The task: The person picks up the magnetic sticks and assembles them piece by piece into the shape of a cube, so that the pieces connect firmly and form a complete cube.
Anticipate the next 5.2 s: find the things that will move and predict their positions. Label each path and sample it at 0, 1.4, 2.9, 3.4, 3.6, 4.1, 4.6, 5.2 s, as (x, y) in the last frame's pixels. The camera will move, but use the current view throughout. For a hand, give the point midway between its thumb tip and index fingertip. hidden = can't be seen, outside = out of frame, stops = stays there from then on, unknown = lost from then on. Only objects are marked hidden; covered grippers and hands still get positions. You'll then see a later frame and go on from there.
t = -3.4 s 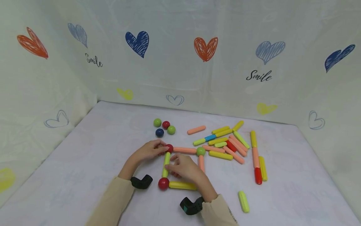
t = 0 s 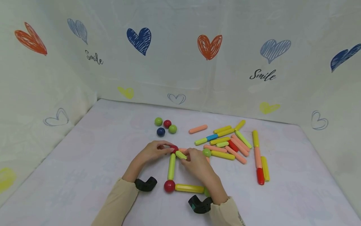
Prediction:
peach magnetic stick: (236, 155) hidden (236, 152) (238, 151) (239, 150) (231, 145) (194, 169) (193, 168)
right hand: (180, 160) (209, 144) (238, 157) (240, 157) (240, 154) (229, 147) (193, 174) (191, 173)

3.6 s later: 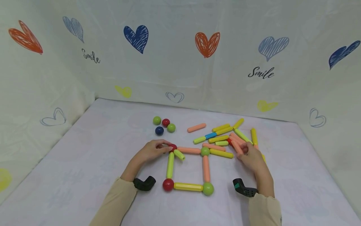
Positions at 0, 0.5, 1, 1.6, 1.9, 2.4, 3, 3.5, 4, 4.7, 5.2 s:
peach magnetic stick: (237, 148) (229, 144) (192, 167) (191, 167) (192, 167) (191, 170) (191, 171) stops
right hand: (239, 153) (227, 145) (192, 173) (190, 171) (189, 172) (189, 173) (189, 173) (206, 175) (203, 172) (220, 155) (223, 159)

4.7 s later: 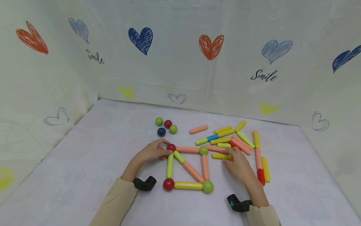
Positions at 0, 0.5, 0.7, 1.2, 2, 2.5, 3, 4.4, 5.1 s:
yellow magnetic stick: (222, 156) (225, 157) (226, 157) (226, 155) (182, 170) (173, 175) stops
dark blue magnetic ball: (161, 132) (161, 132) (161, 132) (161, 132) (161, 132) (161, 132) (161, 133) (167, 146) (170, 164)
left hand: (169, 150) (171, 150) (171, 150) (172, 151) (172, 151) (172, 151) (159, 133) (164, 147) (168, 164)
right hand: (222, 157) (225, 161) (228, 162) (227, 160) (178, 175) (167, 181) stops

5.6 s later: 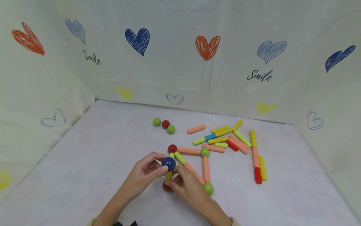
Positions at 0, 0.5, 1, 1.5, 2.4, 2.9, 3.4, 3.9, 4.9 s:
yellow magnetic stick: (263, 168) (263, 168) (263, 168) (262, 169) (252, 148) (224, 159) (198, 171) (195, 171) (194, 171)
left hand: (165, 165) (166, 165) (166, 165) (167, 165) (167, 165) (168, 166) (167, 166) (168, 165) (184, 172)
right hand: (164, 180) (206, 153) (258, 154) (262, 164) (249, 146) (216, 156) (189, 171) (187, 172) (201, 152)

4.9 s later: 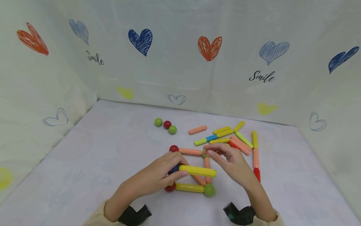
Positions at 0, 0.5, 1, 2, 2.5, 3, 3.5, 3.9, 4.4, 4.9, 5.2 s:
green magnetic ball: (173, 130) (173, 130) (172, 130) (219, 153) (221, 169) stops
short red magnetic stick: (257, 174) (257, 174) (257, 174) (257, 174) (257, 174) (257, 174) (257, 174) (257, 174) (255, 173) (250, 171) (250, 171)
right hand: (203, 152) (178, 132) (170, 133) (216, 154) (218, 174) (227, 167) (256, 161) (257, 163) (260, 164) (260, 156) (260, 152)

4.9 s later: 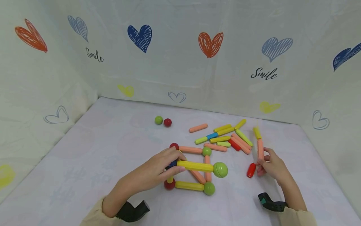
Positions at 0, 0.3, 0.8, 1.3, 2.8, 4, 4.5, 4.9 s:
square frame of magnetic sticks and balls: (190, 168) (190, 168) (190, 168) (190, 168) (176, 149) stops
dark blue magnetic ball: (172, 164) (172, 163) (172, 163) (172, 165) (157, 144) stops
yellow magnetic stick: (195, 166) (195, 166) (195, 165) (195, 166) (179, 144) stops
green magnetic ball: (220, 169) (220, 169) (220, 168) (220, 172) (202, 145) stops
peach magnetic stick: (261, 151) (262, 151) (234, 163) (214, 182) (198, 156) stops
yellow magnetic stick: (257, 133) (263, 136) (270, 145) stops
left hand: (184, 169) (184, 168) (182, 167) (184, 169) (163, 147) (164, 144) stops
right hand: (261, 155) (261, 151) (226, 170) (208, 192) (197, 155) (202, 140) (218, 140) (249, 163)

